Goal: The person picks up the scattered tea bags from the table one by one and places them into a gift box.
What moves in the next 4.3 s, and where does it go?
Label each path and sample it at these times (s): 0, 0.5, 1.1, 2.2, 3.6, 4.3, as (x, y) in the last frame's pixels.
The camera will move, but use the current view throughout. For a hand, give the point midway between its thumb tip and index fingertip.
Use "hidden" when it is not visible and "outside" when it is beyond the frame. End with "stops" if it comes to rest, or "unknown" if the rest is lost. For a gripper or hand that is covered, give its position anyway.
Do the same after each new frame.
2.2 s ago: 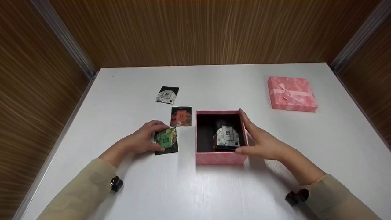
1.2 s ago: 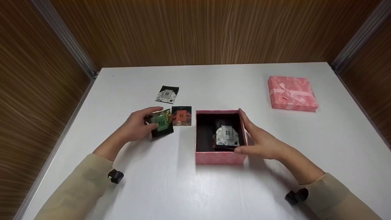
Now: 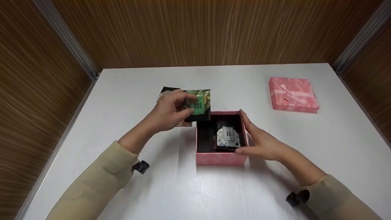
green tea bag: (197, 105) (206, 113) (213, 119) (224, 129) (228, 132) (227, 132)
left hand: (198, 104) (208, 109) (214, 115) (225, 124) (227, 133) (230, 123)

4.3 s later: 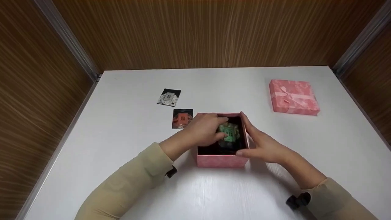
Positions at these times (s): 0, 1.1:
left hand: (231, 125) (187, 109)

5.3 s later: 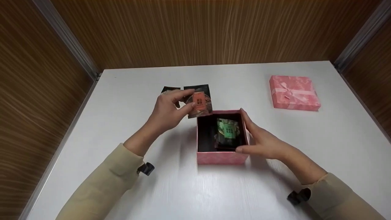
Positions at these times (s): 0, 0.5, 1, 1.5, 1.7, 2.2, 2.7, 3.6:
orange tea bag: (199, 101) (216, 118) (225, 125) (227, 129) (228, 130) stops
left hand: (199, 96) (217, 112) (225, 121) (228, 125) (229, 126) (228, 130) (230, 123) (172, 82)

